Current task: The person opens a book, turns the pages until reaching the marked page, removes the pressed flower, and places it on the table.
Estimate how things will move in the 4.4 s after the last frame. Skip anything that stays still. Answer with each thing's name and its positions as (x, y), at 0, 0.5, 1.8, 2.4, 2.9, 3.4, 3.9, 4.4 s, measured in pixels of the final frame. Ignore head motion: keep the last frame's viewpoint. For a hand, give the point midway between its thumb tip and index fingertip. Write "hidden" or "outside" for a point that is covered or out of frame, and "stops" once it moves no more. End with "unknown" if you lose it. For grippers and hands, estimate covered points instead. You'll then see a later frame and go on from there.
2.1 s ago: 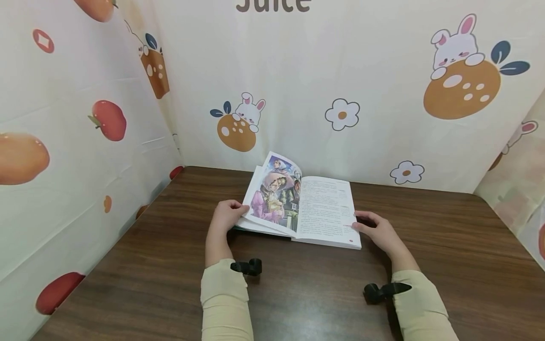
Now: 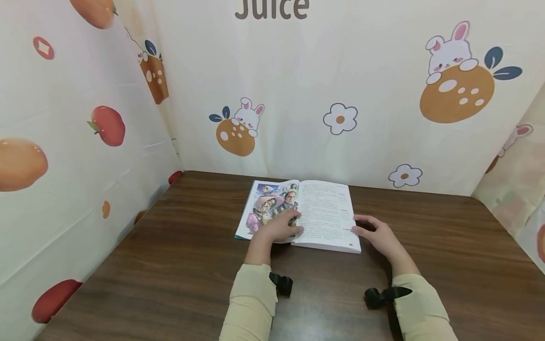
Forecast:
left hand: (303, 223) (304, 218) (315, 215) (335, 234) (333, 237) (331, 233) (332, 228) (330, 224)

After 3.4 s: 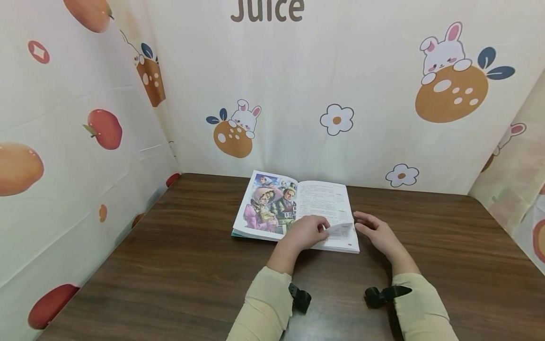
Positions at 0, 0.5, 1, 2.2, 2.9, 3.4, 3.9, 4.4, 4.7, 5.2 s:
left hand: (329, 233) (329, 228) (328, 225) (286, 201) (250, 210) (241, 229) (249, 221) (304, 221) (303, 222) (308, 227)

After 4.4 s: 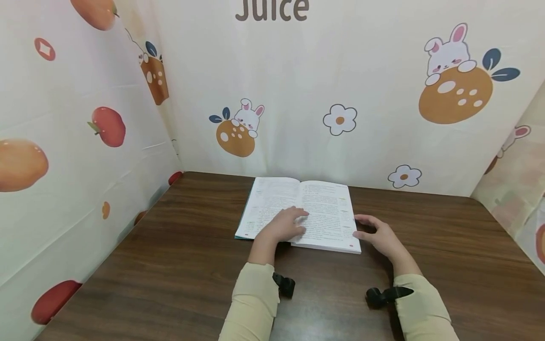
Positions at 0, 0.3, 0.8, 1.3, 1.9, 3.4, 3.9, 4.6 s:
left hand: (305, 221) (305, 222) (310, 227) (315, 231) (325, 240) (309, 210) (288, 198) (268, 192)

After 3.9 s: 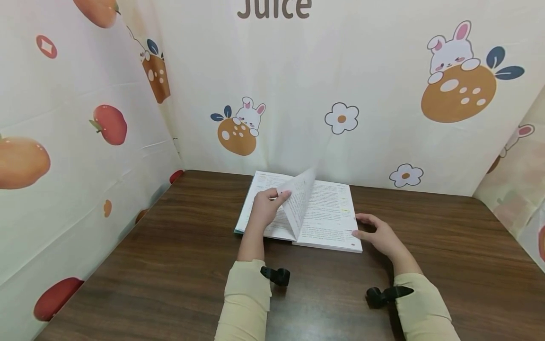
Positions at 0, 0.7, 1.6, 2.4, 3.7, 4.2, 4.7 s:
left hand: (289, 197) (269, 191) (245, 218) (248, 223) (312, 230) stops

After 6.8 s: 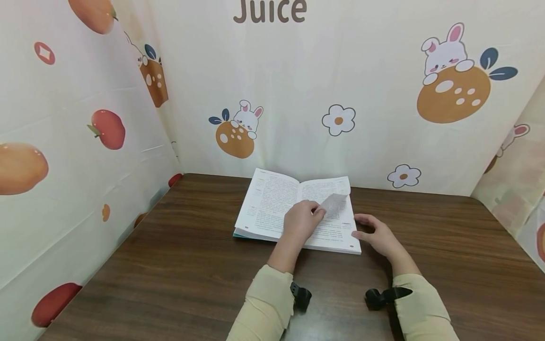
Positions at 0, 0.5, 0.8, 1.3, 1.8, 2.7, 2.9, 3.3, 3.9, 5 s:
left hand: (324, 211) (313, 201) (305, 194) (275, 191) (246, 215) (268, 217) (296, 220) (302, 221) (314, 229) (323, 225)

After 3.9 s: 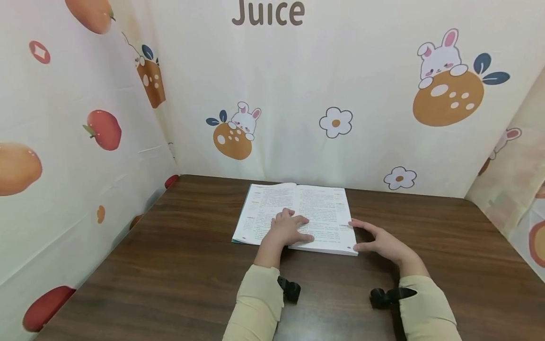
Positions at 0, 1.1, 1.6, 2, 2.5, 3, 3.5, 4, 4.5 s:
left hand: (312, 231) (320, 226) (327, 239) (328, 234) (324, 215) (300, 199) (274, 192) (255, 199) (242, 216)
right hand: (352, 236) (350, 228) (351, 226) (357, 218) (353, 226) stops

